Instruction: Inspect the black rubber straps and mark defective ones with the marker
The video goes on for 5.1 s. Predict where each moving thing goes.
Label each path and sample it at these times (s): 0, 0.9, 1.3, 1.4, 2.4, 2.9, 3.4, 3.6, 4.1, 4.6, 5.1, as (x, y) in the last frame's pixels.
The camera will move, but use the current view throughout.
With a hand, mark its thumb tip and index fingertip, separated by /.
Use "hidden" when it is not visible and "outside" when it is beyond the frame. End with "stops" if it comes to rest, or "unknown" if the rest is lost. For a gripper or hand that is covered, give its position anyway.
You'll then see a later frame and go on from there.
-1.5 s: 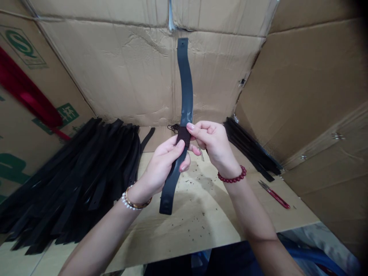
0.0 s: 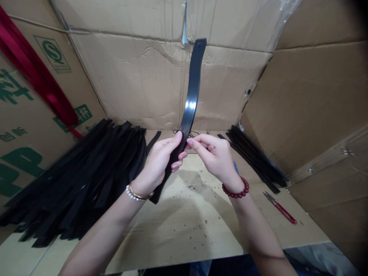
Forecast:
curved black rubber strap: (186, 124) (200, 129) (202, 131) (200, 130) (191, 126) (199, 126) (200, 125) (191, 125) (202, 130) (204, 130) (195, 129)
thin dark brown cord: (182, 144) (189, 141) (191, 152) (190, 150) (190, 147) (186, 143) (189, 148) (186, 145) (193, 143) (191, 150) (189, 149)
left hand: (182, 131)/(187, 148) (197, 141)/(194, 148) (191, 140)/(196, 162) (191, 138)/(196, 161) (186, 137)/(194, 152) (189, 136)/(188, 146) (188, 134)/(193, 152) (192, 138)/(191, 148) (201, 146)/(193, 151) (188, 135)/(198, 159) (195, 143)/(194, 151)
right hand: (188, 141)/(186, 149) (190, 142)/(194, 145) (194, 151)/(184, 143) (192, 151)/(186, 144) (194, 139)/(196, 148) (191, 138)/(196, 146) (191, 141)/(198, 147) (190, 138)/(196, 148) (191, 146)/(200, 144) (197, 147)/(188, 145) (194, 143)/(196, 145)

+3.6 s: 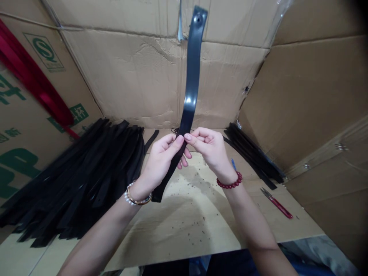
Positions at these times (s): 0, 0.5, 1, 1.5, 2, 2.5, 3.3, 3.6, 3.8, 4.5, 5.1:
curved black rubber strap: (186, 123) (197, 128) (199, 128) (190, 126) (195, 125) (200, 127) (192, 126) (197, 130) (196, 127) (197, 127) (193, 126)
thin dark brown cord: (181, 143) (188, 141) (187, 148) (184, 147) (182, 137) (187, 147) (183, 140) (187, 149) (185, 147) (189, 148) (183, 137)
left hand: (187, 136)/(186, 146) (196, 143)/(188, 149) (182, 133)/(193, 157) (190, 141)/(190, 149) (191, 141)/(186, 144) (187, 137)/(191, 150) (189, 137)/(185, 147) (187, 137)/(190, 154) (189, 137)/(192, 148) (187, 138)/(195, 153) (188, 137)/(187, 145)
right hand: (185, 136)/(191, 146) (186, 144)/(195, 142) (192, 145)/(184, 143) (189, 141)/(192, 143) (186, 136)/(194, 141) (190, 140)/(188, 141) (186, 134)/(197, 143) (190, 140)/(180, 136) (185, 140)/(181, 137) (194, 141)/(179, 139) (185, 135)/(195, 140)

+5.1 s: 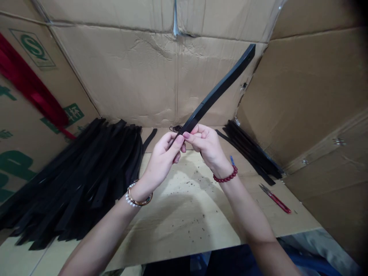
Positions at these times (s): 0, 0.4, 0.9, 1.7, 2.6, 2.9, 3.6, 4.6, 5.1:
curved black rubber strap: (190, 124) (186, 126) (189, 124) (186, 125) (182, 123) (187, 129) (187, 125) stops
thin dark brown cord: (180, 135) (180, 145) (182, 143) (179, 142) (177, 141) (181, 149) (180, 145) (181, 146) (182, 137)
left hand: (186, 136)/(185, 143) (177, 132)/(187, 148) (185, 136)/(186, 145) (179, 132)/(184, 146) (188, 137)/(188, 147) (177, 133)/(187, 163) (180, 134)/(186, 149) (179, 132)/(185, 147) (183, 135)/(186, 137)
right hand: (182, 134)/(193, 138) (185, 136)/(190, 142) (185, 134)/(195, 138) (184, 132)/(190, 141) (183, 135)/(191, 141) (186, 146)/(181, 144) (185, 136)/(185, 140) (186, 134)/(193, 140) (189, 128)/(191, 135)

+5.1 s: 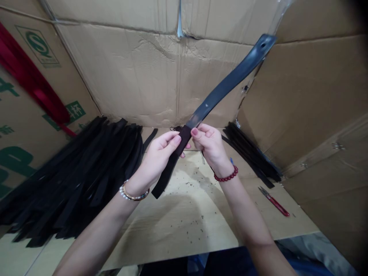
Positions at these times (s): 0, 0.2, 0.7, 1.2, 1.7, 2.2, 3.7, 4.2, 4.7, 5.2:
curved black rubber strap: (191, 125) (194, 127) (192, 124) (194, 130) (192, 131) (194, 128) (192, 132) (191, 129) (182, 128) (179, 128)
thin dark brown cord: (184, 137) (186, 142) (186, 144) (188, 146) (185, 149) (187, 144) (186, 146) (183, 141) (178, 137) (175, 141)
left hand: (185, 135)/(188, 138) (185, 138)/(189, 146) (190, 138)/(193, 145) (191, 138)/(194, 149) (180, 134)/(188, 164) (199, 149)/(196, 148) (189, 142)/(190, 155) (188, 137)/(190, 149) (185, 134)/(184, 137) (168, 122)/(183, 142)
right hand: (191, 128)/(193, 136) (190, 133)/(187, 133) (192, 133)/(199, 138) (192, 137)/(193, 140) (190, 142)/(180, 141) (192, 136)/(198, 140) (191, 139)/(188, 142) (185, 132)/(184, 135) (181, 137)/(190, 145) (182, 134)/(184, 134)

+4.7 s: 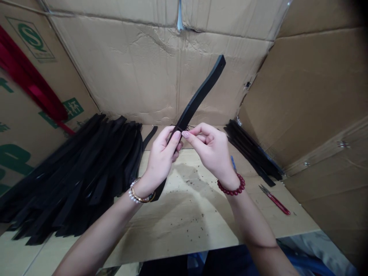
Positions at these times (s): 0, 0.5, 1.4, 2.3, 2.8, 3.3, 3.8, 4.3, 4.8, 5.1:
curved black rubber strap: (182, 125) (178, 125) (176, 128) (190, 129) (190, 123) (196, 128) (195, 129) (188, 127) (189, 126) (191, 132)
thin dark brown cord: (178, 134) (174, 139) (171, 144) (177, 150) (183, 140) (186, 145) (185, 142) (183, 142) (181, 135) (182, 145)
left hand: (185, 132)/(184, 135) (167, 119)/(183, 140) (171, 127)/(182, 143) (180, 132)/(189, 157) (195, 143)/(188, 139) (187, 135)/(191, 147) (185, 133)/(187, 149) (185, 132)/(189, 149) (190, 136)/(188, 144) (185, 136)/(191, 156)
right hand: (181, 134)/(190, 143) (182, 131)/(184, 132) (177, 134)/(177, 136) (184, 145)/(173, 129) (187, 128)/(199, 135) (191, 133)/(186, 135) (192, 133)/(181, 128) (191, 131)/(194, 137) (188, 131)/(193, 136) (192, 136)/(180, 131)

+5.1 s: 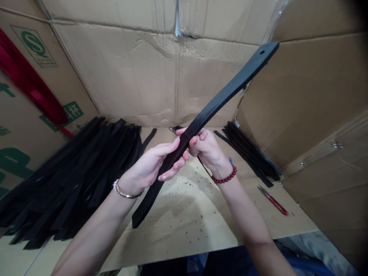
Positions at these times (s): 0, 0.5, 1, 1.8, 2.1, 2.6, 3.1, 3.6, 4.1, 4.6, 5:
curved black rubber strap: (189, 134) (187, 132) (186, 132) (187, 136) (187, 130) (189, 130) (188, 133) (188, 136) (188, 133) (185, 133) (179, 131)
thin dark brown cord: (181, 147) (181, 144) (180, 140) (183, 148) (180, 137) (183, 140) (183, 144) (184, 144) (185, 143) (182, 139) (175, 145)
left hand: (183, 138)/(189, 158) (181, 134)/(185, 151) (187, 139)/(190, 149) (183, 139)/(192, 159) (187, 141)/(184, 147) (190, 141)/(186, 149) (187, 139)/(189, 152) (185, 142)/(192, 155) (183, 136)/(190, 152) (185, 138)/(185, 148) (173, 127)/(181, 160)
right hand: (190, 138)/(178, 134) (188, 135)/(183, 137) (187, 131)/(194, 141) (189, 137)/(177, 136) (184, 133)/(193, 139) (184, 135)/(193, 141) (185, 135)/(188, 139) (192, 134)/(180, 133) (191, 130)/(185, 135) (189, 128)/(193, 135) (182, 135)/(183, 145)

